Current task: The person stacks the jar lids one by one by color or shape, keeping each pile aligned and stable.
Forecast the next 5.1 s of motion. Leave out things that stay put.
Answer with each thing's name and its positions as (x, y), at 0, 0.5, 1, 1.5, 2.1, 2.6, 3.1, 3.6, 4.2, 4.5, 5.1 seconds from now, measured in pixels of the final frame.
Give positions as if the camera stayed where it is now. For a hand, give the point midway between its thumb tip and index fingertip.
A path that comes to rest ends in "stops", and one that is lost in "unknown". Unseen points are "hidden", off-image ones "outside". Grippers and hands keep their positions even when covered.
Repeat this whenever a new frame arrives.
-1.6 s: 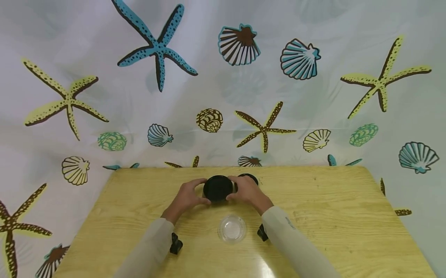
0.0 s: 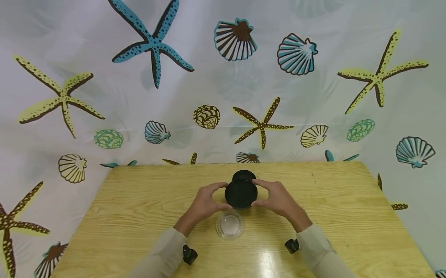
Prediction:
large black jar lid: (241, 194) (251, 196) (260, 200) (263, 208) (264, 214) (264, 217) stops
left hand: (219, 190) (227, 192) (235, 196) (239, 203) (240, 207) (240, 210) (241, 211) (240, 211) (237, 205) (234, 200) (229, 189)
right hand: (238, 187) (247, 189) (255, 194) (258, 200) (259, 206) (258, 210) (258, 212) (259, 211) (258, 205) (257, 200) (249, 186)

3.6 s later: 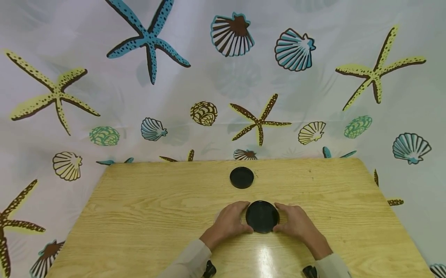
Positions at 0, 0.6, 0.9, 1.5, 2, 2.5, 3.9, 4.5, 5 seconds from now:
left hand: (238, 208) (234, 202) (232, 198) (227, 186) (222, 178) (220, 174) (224, 174) stops
right hand: (256, 208) (256, 202) (254, 197) (246, 184) (241, 176) (239, 174) (236, 175) (237, 176) (239, 179)

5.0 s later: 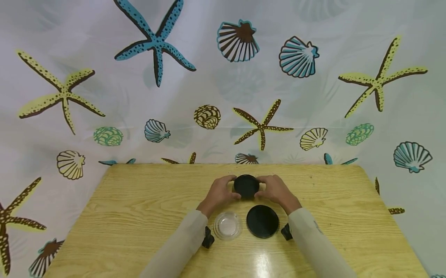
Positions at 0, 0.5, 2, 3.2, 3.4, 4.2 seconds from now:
small black jar lid: (246, 187) (249, 188) (258, 202) (263, 217) stops
left hand: (226, 181) (228, 182) (236, 195) (240, 207) stops
right hand: (240, 182) (243, 183) (251, 196) (255, 209) (255, 210) (255, 213)

